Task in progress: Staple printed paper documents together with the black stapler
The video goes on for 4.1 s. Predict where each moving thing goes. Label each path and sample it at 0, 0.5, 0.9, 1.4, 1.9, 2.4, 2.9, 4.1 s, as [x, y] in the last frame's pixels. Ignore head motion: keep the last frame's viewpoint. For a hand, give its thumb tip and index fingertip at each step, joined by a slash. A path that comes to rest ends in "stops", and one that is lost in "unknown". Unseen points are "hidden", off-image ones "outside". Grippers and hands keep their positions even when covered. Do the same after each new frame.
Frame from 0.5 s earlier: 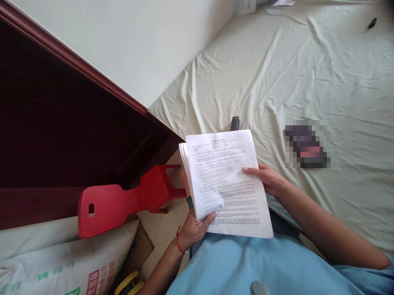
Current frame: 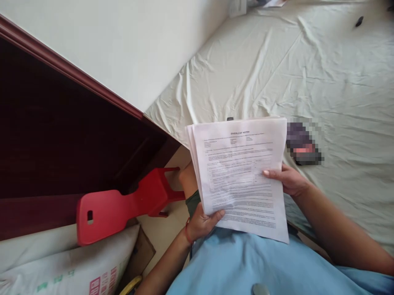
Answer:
stack of printed white papers: [241, 176] [245, 173] [247, 175] [258, 183] [260, 183] [262, 183] [261, 183] [258, 183]
left hand: [224, 208]/[228, 198] [221, 168]/[221, 158] [228, 166]/[228, 162] [234, 171]/[238, 170] [229, 167]/[237, 166] [232, 164]/[238, 166] [231, 158]/[234, 167] [233, 168]/[231, 179]
right hand: [262, 171]/[252, 166] [259, 171]/[254, 165] [261, 162]/[259, 155] [242, 144]/[237, 144] [236, 146]/[230, 145] [228, 143]/[232, 150] [233, 142]/[235, 148] [231, 142]/[228, 146]

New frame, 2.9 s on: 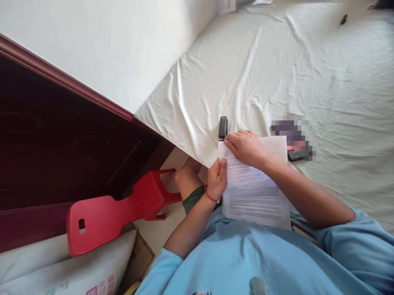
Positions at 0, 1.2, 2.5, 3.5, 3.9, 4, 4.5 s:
stack of printed white papers: [255, 181] [252, 180] [246, 172] [244, 184] [243, 177] [244, 175] [210, 157]
left hand: [224, 158]/[228, 166] [227, 168]/[226, 178] [222, 164]/[225, 171] [218, 179]/[220, 186] [227, 194]/[230, 192] [228, 196]/[230, 202] [206, 188]/[205, 190]
right hand: [226, 141]/[228, 147] [224, 142]/[222, 146] [232, 131]/[229, 129] [238, 142]/[238, 144] [241, 135]/[239, 138] [242, 134]/[240, 138] [241, 133]/[243, 124]

